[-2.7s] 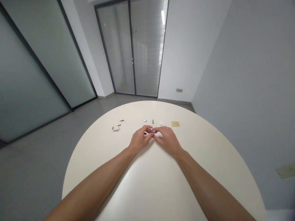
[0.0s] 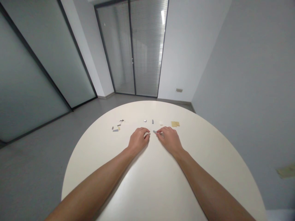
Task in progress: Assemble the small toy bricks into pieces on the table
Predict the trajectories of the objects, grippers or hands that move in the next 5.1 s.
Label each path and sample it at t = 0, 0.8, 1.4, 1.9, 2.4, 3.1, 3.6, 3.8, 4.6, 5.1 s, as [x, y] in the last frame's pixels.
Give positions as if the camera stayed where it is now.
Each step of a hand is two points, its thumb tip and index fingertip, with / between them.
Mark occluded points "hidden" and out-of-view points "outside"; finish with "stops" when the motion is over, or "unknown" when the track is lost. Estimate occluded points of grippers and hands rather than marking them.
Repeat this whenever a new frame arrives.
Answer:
long gray toy brick piece: [155, 132] [156, 126] [154, 122] stops
small white toy brick piece: hidden hidden hidden hidden hidden [125, 124] [141, 128] [148, 130] [151, 132] [153, 133]
left hand: [148, 134]/[150, 133] [148, 135]/[150, 134] [147, 134]/[149, 133] [147, 134]/[149, 132] [138, 129]/[135, 123] [133, 126]/[126, 121] [138, 129]/[135, 120] [144, 136]/[146, 123] [148, 137]/[151, 125] [151, 133]/[152, 126]
right hand: [157, 133]/[158, 134] [156, 133]/[155, 129] [152, 128]/[153, 125] [152, 127]/[153, 121] [152, 129]/[153, 123] [157, 135]/[156, 128] [157, 135]/[156, 128] [156, 135]/[155, 130] [155, 133]/[154, 133] [157, 131]/[154, 128]

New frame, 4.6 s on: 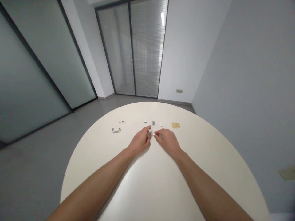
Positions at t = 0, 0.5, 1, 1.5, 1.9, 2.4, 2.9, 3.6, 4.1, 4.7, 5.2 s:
left hand: [148, 139]/[152, 127] [151, 135]/[153, 128] stops

